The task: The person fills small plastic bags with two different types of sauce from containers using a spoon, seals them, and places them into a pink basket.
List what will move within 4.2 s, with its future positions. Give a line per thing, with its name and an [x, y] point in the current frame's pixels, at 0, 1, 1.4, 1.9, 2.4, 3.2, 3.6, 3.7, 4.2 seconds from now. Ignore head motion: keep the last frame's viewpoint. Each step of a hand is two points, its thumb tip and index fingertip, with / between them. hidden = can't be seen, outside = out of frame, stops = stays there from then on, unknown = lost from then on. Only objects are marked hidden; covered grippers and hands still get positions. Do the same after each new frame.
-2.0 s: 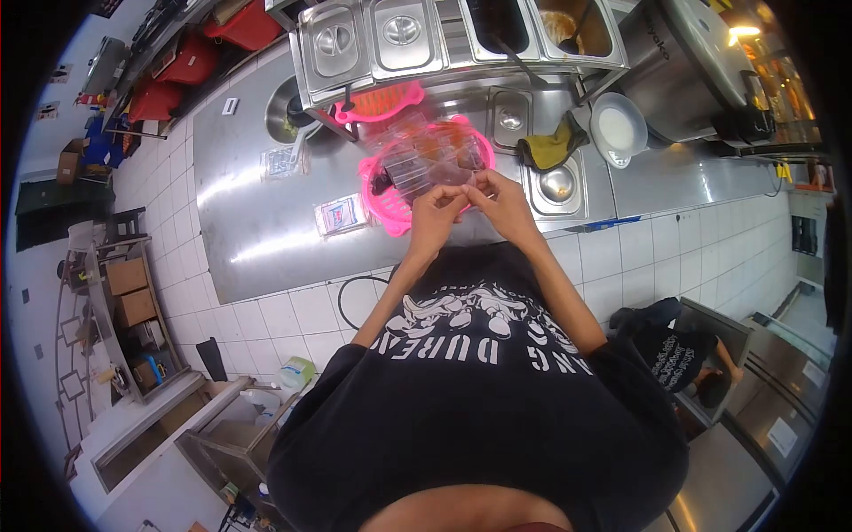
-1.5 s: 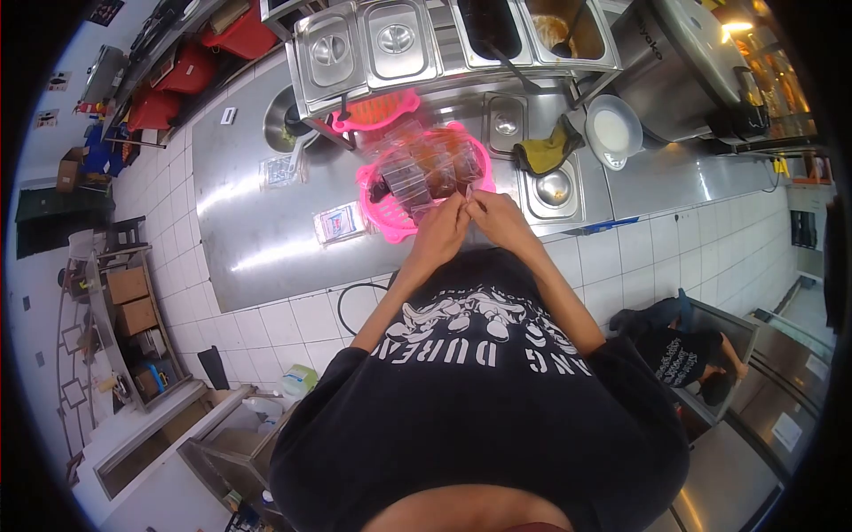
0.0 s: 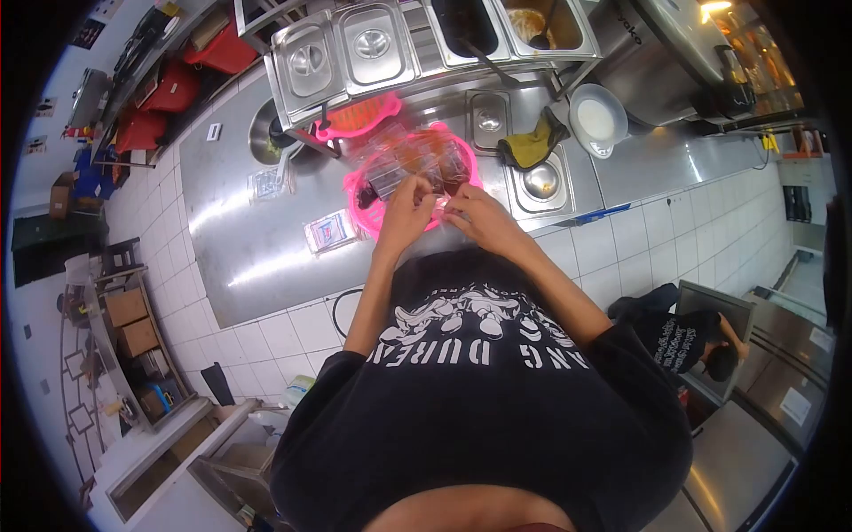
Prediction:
small clear plastic bag: [437, 206] [432, 228] [432, 219] [434, 224] [443, 220] [411, 168] [406, 138] [403, 131] [408, 114]
black sauce ladle: [489, 63] [489, 63] [489, 63] [489, 63] [489, 63] [505, 50] [515, 57] [516, 56] [521, 46]
left hand: [431, 197]/[429, 195] [444, 192]/[452, 201] [439, 185]/[441, 194] [448, 233]/[464, 222] [462, 225]/[465, 213] [396, 160]/[421, 139] [376, 111]/[403, 95] [373, 102]/[405, 87] [370, 89]/[415, 78]
right hand: [455, 213]/[450, 203] [446, 220]/[450, 227] [450, 203]/[459, 210] [444, 229]/[448, 243] [493, 82]/[509, 80] [564, 59]/[544, 55] [578, 75]/[559, 68] [580, 74]/[561, 67] [585, 70]/[566, 63]

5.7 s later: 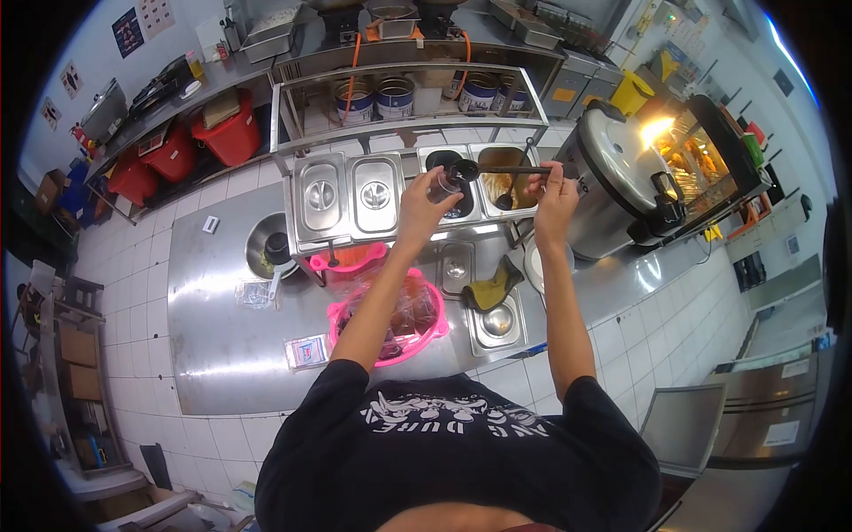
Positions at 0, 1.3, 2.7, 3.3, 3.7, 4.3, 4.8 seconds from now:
small clear plastic bag: [441, 188] [440, 197] [352, 333] [346, 328] stops
black sauce ladle: [509, 170] [460, 175] stops
yellow and black cloth: [491, 287] [491, 287] [491, 287] [491, 287] [494, 285] [503, 285] [496, 268]
left hand: [460, 198]/[442, 169] [453, 201]/[439, 174] [342, 322]/[339, 321] [346, 317]/[334, 302] [372, 332]/[356, 324] [519, 304]/[507, 276] [450, 330]/[441, 316]
right hand: [559, 167]/[540, 166] [460, 197]/[458, 191] [377, 329]/[372, 321] [454, 334]/[453, 328] [495, 291]/[500, 280] [511, 283]/[508, 274] [455, 276]/[478, 267]

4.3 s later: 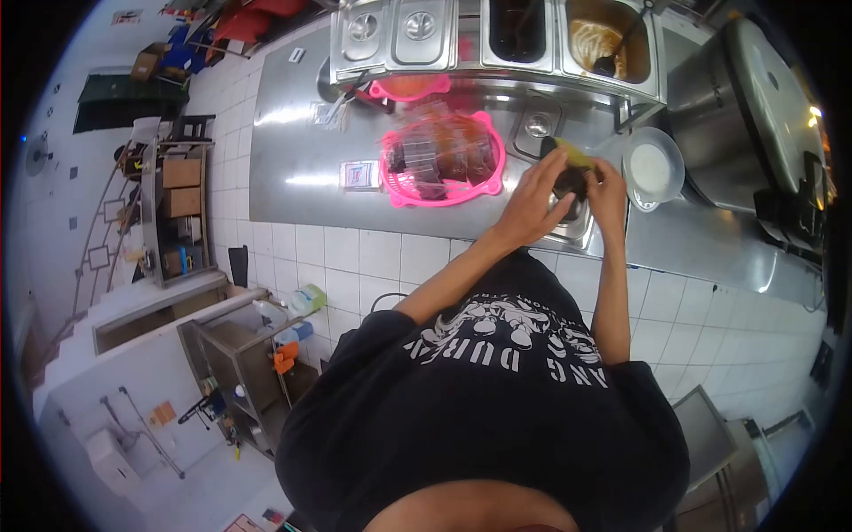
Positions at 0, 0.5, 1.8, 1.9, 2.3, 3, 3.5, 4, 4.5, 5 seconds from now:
yellow and black cloth: [568, 166] [561, 141] stops
steel pan lid: [535, 129] [535, 127] [511, 24] [511, 24] [512, 20] [504, 37] [512, 42] [517, 14] stops
left hand: [567, 197]/[562, 154] [478, 193]/[471, 173] [434, 162]/[437, 147] [447, 154]/[449, 137] [491, 88]/[487, 58] [387, 71]/[377, 58] [491, 109]/[493, 107] [496, 79]/[508, 91] [491, 73]/[507, 83] [449, 82]/[465, 87]
right hand: [586, 169]/[586, 157] [530, 136]/[563, 135] [477, 9]/[506, 2] [481, 1]/outside [490, 5]/outside [489, 18]/[489, 7] [502, 36]/[511, 28] [507, 15]/[523, 21] stops

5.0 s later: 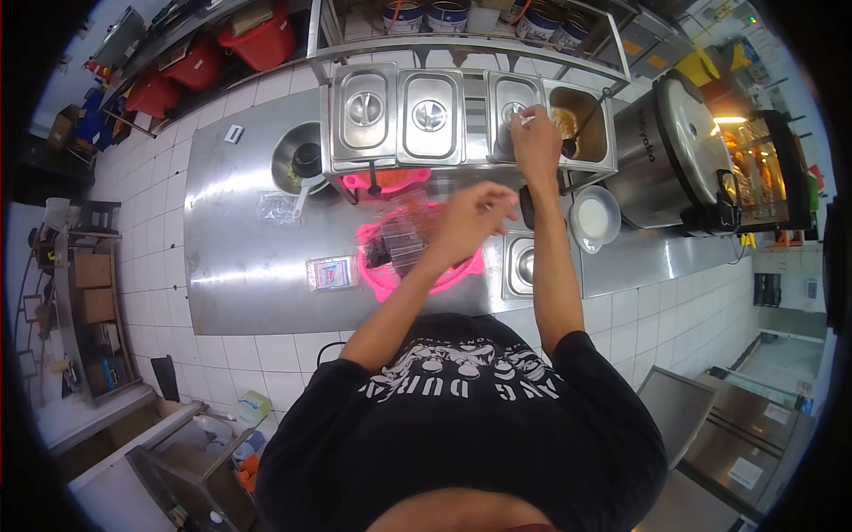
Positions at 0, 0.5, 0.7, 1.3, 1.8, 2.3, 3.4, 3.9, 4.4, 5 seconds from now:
steel pan lid: [365, 110] [363, 105] [357, 105] [255, 241] [269, 269] stops
labelled pack of plastic bags: [332, 273] [332, 273] [332, 273] [332, 273] [320, 276] [325, 283] [328, 281] [333, 289] [336, 291] [341, 287]
left hand: [497, 184]/[501, 186] [363, 104]/[352, 91] [350, 107]/[343, 92] [242, 250]/[249, 233] [242, 287]/[260, 274] [318, 291]/[297, 267] [336, 293]/[313, 272] [328, 280]/[334, 282] [331, 285]/[339, 283] [342, 289]/[334, 284]
right hand: [516, 116]/[526, 117] [435, 131]/[446, 127] [425, 122]/[439, 121] [380, 197]/[371, 171] [346, 281]/[343, 266] [349, 280]/[350, 271] [336, 270]/[338, 266] [332, 289]/[335, 286] [337, 289]/[344, 283] [346, 284]/[351, 279]

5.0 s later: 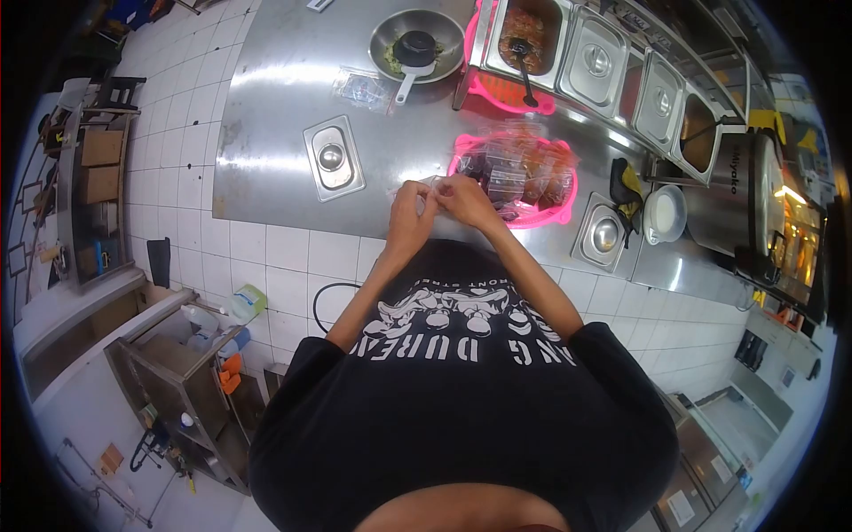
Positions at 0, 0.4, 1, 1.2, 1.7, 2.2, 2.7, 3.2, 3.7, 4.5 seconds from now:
small clear plastic bag: hidden hidden [480, 179] [494, 176] [495, 165] [480, 168] [480, 191] [486, 172] [479, 176] [475, 181]
left hand: [434, 198]/[424, 190] [428, 212]/[414, 174] [464, 191]/[468, 182] [471, 188]/[474, 180] [481, 173]/[485, 168] [480, 184]/[476, 181] [474, 204]/[468, 203] [472, 186]/[462, 187] [470, 179]/[470, 187] [458, 183]/[466, 167]
right hand: [437, 193]/[440, 189] [452, 184]/[454, 187] [493, 173]/[493, 169] [512, 166]/[513, 162] [492, 185]/[503, 176] [489, 183]/[484, 178] [479, 203]/[480, 205] [488, 189]/[493, 182] [484, 188]/[477, 185] [495, 182]/[485, 184]

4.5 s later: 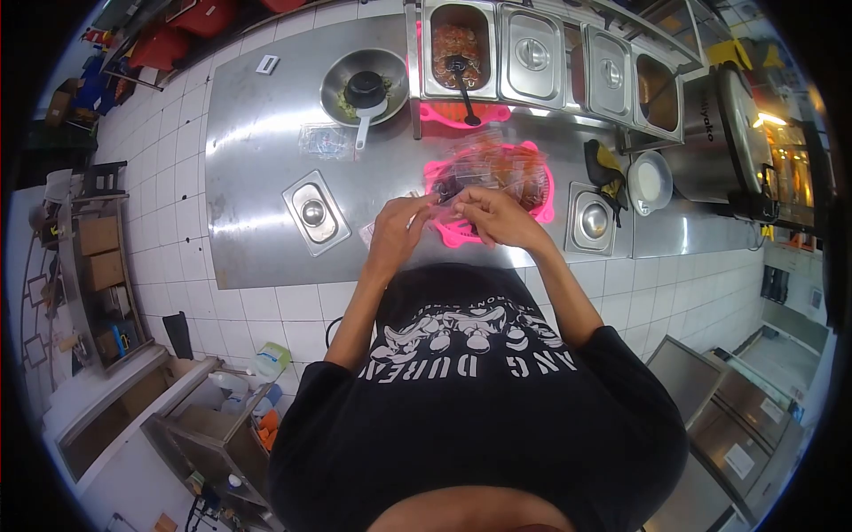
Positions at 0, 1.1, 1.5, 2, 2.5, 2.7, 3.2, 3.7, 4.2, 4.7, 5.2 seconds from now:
small clear plastic bag: [443, 209] [441, 261] [439, 255] [441, 262] [424, 233] [414, 204] [403, 132] [395, 86] [427, 66] [438, 65] [441, 63]
long black spoon: [465, 92] [478, 78] [476, 63] [477, 52] [490, 73] [493, 71] [520, 78] [511, 92] [539, 59] [534, 50] [497, 29]
left hand: [429, 214]/[433, 197] [446, 254]/[451, 239] [444, 247]/[447, 229] [438, 241]/[447, 235] [418, 222]/[437, 202] [407, 200]/[424, 179] [424, 145]/[399, 106] [421, 97]/[391, 62] [442, 82]/[423, 48] [452, 79]/[435, 45] [457, 78]/[436, 38]
right hand: [461, 205]/[454, 209] [478, 84]/[475, 69] [486, 63]/[485, 55] [489, 52]/[483, 47] [511, 62]/[498, 66] [517, 61]/[502, 67] [562, 87]/[543, 84] [549, 99]/[531, 95] [589, 69]/[569, 65] [586, 46]/[566, 47] [523, 9]/[510, 15]

